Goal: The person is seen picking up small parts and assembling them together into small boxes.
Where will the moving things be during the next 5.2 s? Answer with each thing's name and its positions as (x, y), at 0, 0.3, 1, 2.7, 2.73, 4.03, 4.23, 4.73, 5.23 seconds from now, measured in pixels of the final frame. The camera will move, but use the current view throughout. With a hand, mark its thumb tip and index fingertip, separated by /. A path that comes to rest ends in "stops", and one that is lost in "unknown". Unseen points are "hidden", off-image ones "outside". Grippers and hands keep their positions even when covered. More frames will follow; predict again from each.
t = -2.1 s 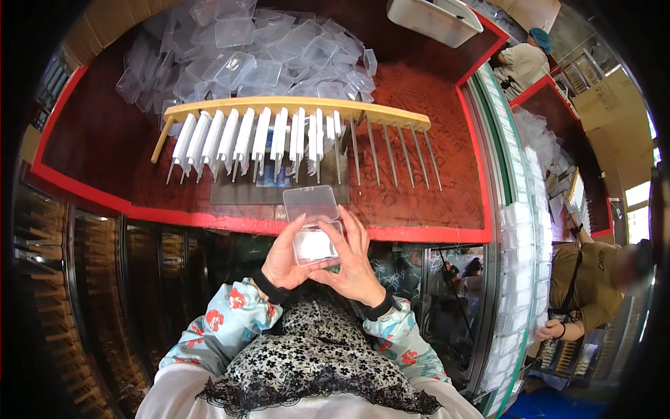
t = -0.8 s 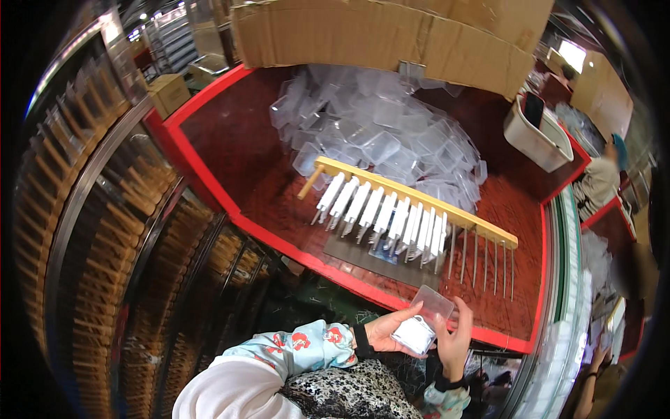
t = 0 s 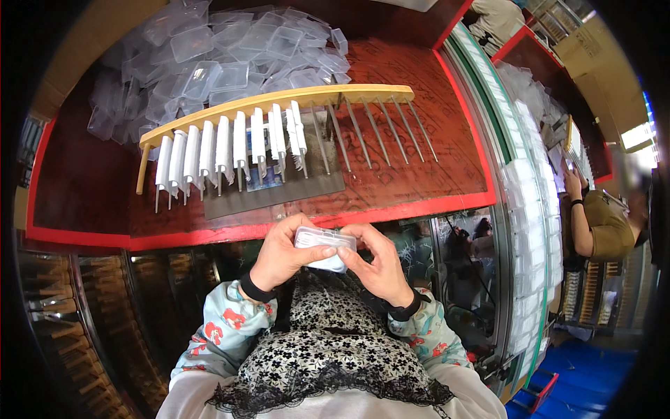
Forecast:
clear hinged plastic box: (326, 245) (336, 240) (377, 252) (485, 151) (486, 151) hidden hidden hidden hidden
row of filled plastic boxes: (527, 236) (527, 236) (527, 236) (511, 258) (513, 259) (524, 244) stops
bunch of white floss picks: (326, 251) (336, 244) (376, 255) hidden hidden hidden hidden hidden hidden
small bunch of white floss picks: (328, 251) (338, 244) (378, 256) hidden hidden hidden hidden hidden hidden
left hand: (328, 251)/(321, 233) (342, 241)/(337, 222) (371, 244)/(375, 240) (494, 144)/(486, 146) (495, 144)/(487, 146) (310, 217)/(308, 215) (309, 226)/(308, 226) (307, 230)/(307, 230) (317, 219)/(316, 213)
right hand: (339, 252)/(343, 234) (348, 251)/(359, 227) (390, 264)/(395, 247) (513, 340)/(522, 340) (514, 341)/(526, 341) (398, 110)/(401, 76) (352, 58)/(342, 24) (359, 100)/(350, 77) (404, 158)/(427, 137)

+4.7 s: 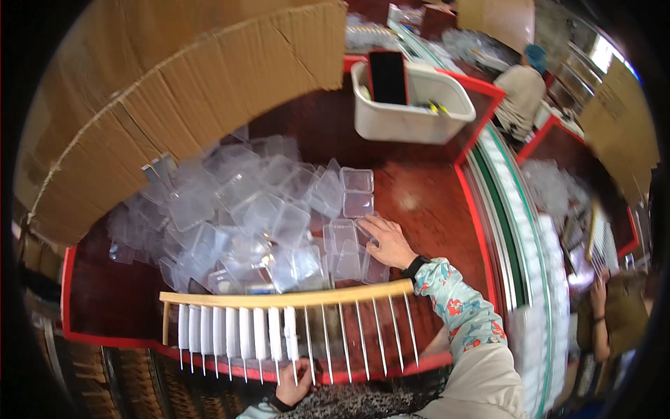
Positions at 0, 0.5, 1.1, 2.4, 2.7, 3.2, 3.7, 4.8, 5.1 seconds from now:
clear hinged plastic box: hidden (416, 305) (316, 384) (306, 381) (297, 379) (292, 378) (341, 393) (339, 396) (342, 402)
bunch of white floss picks: (292, 339) (292, 339) (292, 339) (305, 403) (298, 400) (291, 399) (335, 412) (337, 409) (339, 415)
small bunch of white floss picks: hidden hidden (291, 307) (291, 307) (291, 307) (306, 346) (341, 404) (340, 401) (343, 406)
left hand: (313, 368)/(314, 367) (321, 365)/(322, 358) (312, 379)/(321, 376) (287, 370)/(317, 368) (283, 370)/(312, 371) (277, 372)/(305, 372) (318, 370)/(354, 374) (343, 393)/(339, 381) (343, 403)/(337, 393)
right hand: (370, 246)/(362, 219) (409, 310)/(435, 289) (341, 386)/(336, 376) (312, 407)/(317, 381) (306, 351)/(318, 320) (301, 361)/(305, 334) (341, 407)/(347, 387) (351, 403)/(358, 391) (352, 407)/(358, 389)

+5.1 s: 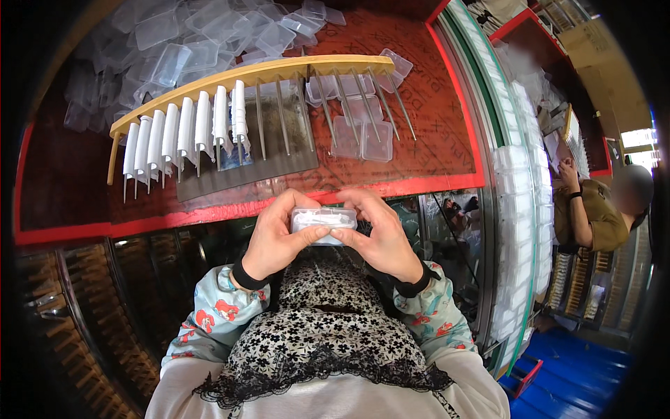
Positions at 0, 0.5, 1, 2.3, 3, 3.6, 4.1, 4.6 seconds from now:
clear hinged plastic box: (323, 223) (389, 219) (513, 156) hidden hidden hidden hidden hidden
clear hinged plastic box: (348, 133) (348, 133) (348, 133) (261, 285) (254, 202) (257, 203) (263, 203) (322, 214)
bunch of white floss picks: (323, 226) (383, 221) hidden hidden hidden hidden hidden hidden
small bunch of white floss picks: (326, 226) (392, 224) hidden hidden hidden hidden hidden hidden
bunch of white floss picks: (239, 115) hidden hidden (248, 133) (271, 225) (254, 222) (257, 222) (319, 230)
small bunch of white floss picks: hidden hidden hidden (246, 94) (246, 94) (250, 95) (266, 201) (323, 228)
left hand: (325, 225)/(316, 211) (381, 222)/(385, 197) (359, 228)/(364, 218) (257, 300)/(268, 278) (225, 198)/(265, 189) (228, 191)/(259, 194) (241, 189)/(276, 190) (283, 182)/(340, 198)
right hand: (337, 231)/(342, 201) (377, 239)/(414, 209) (507, 159)/(530, 145) (257, 153)/(265, 109) (274, 252)/(279, 201) (263, 122)/(279, 91) (270, 217)/(266, 184) (326, 215)/(334, 180)

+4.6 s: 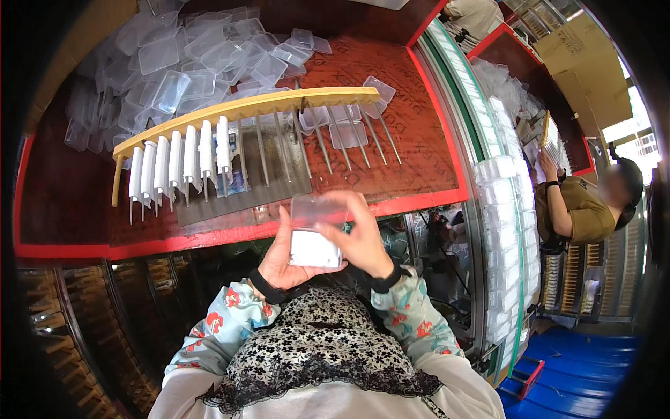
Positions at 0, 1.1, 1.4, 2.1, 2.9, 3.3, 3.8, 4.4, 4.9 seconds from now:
clear hinged plastic box: (316, 234) (320, 223) (319, 236) (322, 237) (502, 196) (492, 163) hidden hidden hidden
clear hinged plastic box: (376, 96) (376, 96) (376, 96) (376, 96) (376, 96) (376, 96) (362, 157) (213, 266) (224, 236)
bunch of white floss picks: (314, 248) (319, 228) (318, 241) (321, 240) (497, 197) hidden hidden hidden hidden
small bunch of white floss picks: (318, 246) (322, 225) (321, 239) (324, 239) (504, 198) hidden hidden hidden hidden
bunch of white floss picks: (223, 150) (223, 150) (223, 150) (223, 150) (223, 150) (223, 150) (223, 150) (224, 172) (229, 255)
left hand: (278, 205)/(332, 217) (320, 223)/(314, 210) (322, 238)/(311, 225) (323, 243)/(318, 229) (381, 237)/(386, 224) (370, 236)/(373, 230) (314, 242)/(314, 224) (217, 262)/(233, 249) (209, 220)/(248, 216)
right hand: (320, 234)/(326, 202) (330, 235)/(338, 209) (331, 245)/(333, 219) (331, 251)/(335, 224) (489, 203)/(510, 192) (416, 158)/(428, 132) (360, 175)/(366, 178) (232, 188)/(240, 148) (245, 268)/(247, 228)

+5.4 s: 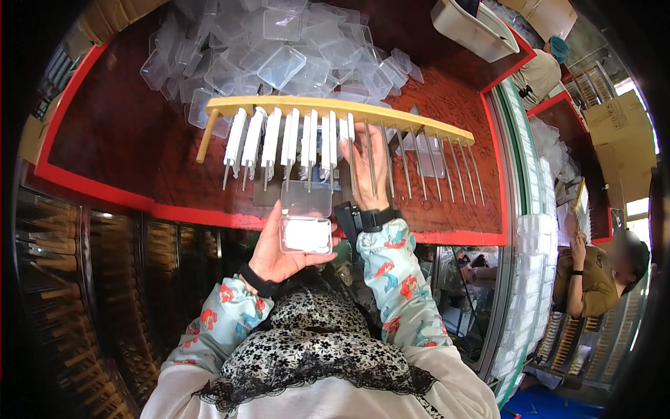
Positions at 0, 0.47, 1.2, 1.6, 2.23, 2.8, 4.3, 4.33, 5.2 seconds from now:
clear hinged plastic box: (307, 218) (335, 221) (381, 251) (396, 245) (387, 244) (385, 260) hidden hidden hidden
clear hinged plastic box: (430, 156) (430, 156) (430, 156) (430, 156) (430, 156) (430, 156) (441, 163) (445, 166) (266, 246)
bunch of white floss picks: (307, 235) (327, 237) (377, 252) (393, 246) (384, 246) (382, 262) hidden hidden hidden
small bunch of white floss picks: (347, 128) (348, 244) (385, 252) (401, 246) (392, 247) (389, 262) hidden hidden hidden
bunch of white floss picks: (329, 146) (329, 146) (329, 146) (329, 146) (329, 146) (329, 146) (329, 146) (329, 146) (327, 163)
left hand: (274, 200)/(320, 212) (314, 202)/(343, 214) (345, 209)/(386, 234) (386, 252)/(379, 218) (380, 242)/(374, 229) (376, 262)/(370, 248) (383, 258)/(385, 252) (380, 258)/(381, 251) (263, 258)/(284, 245)
right hand: (340, 147)/(353, 124) (343, 259)/(343, 224) (379, 267)/(390, 250) (395, 255)/(398, 241) (385, 258)/(398, 237) (382, 269)/(395, 244) (426, 169)/(438, 166) (435, 174)/(444, 170) (317, 179)/(331, 143)

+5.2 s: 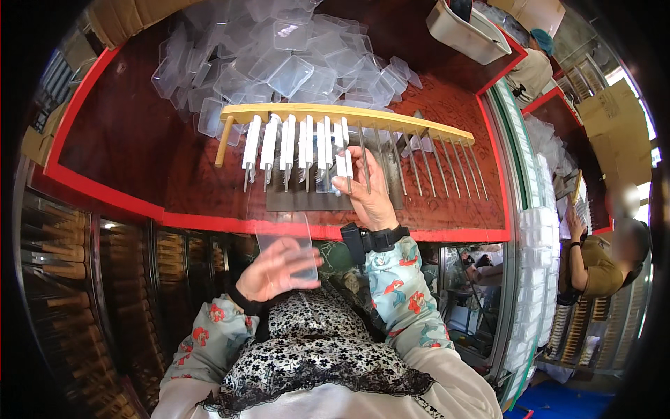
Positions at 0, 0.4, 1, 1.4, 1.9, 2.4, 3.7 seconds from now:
clear hinged plastic box: (287, 246) (322, 224) (297, 233) (329, 228) (381, 236) (406, 244) (492, 259)
bunch of white floss picks: (344, 166) (328, 246) (302, 249) (327, 249) (371, 254) (397, 248) (475, 262)
small bunch of white floss picks: (341, 132) (341, 132) (341, 143) (338, 247) (375, 252) (399, 248) (476, 263)
left hand: (282, 260)/(302, 247) (298, 215)/(330, 215) (286, 217)/(317, 222) (311, 214)/(340, 222) (339, 210)/(383, 226) (394, 255)/(385, 242) (442, 248)/(444, 241)
right hand: (335, 182)/(345, 148) (328, 263)/(340, 225) (337, 154)/(347, 127) (334, 262)/(333, 227) (381, 230)/(389, 207) (397, 256)/(399, 238) (459, 273)/(480, 255)

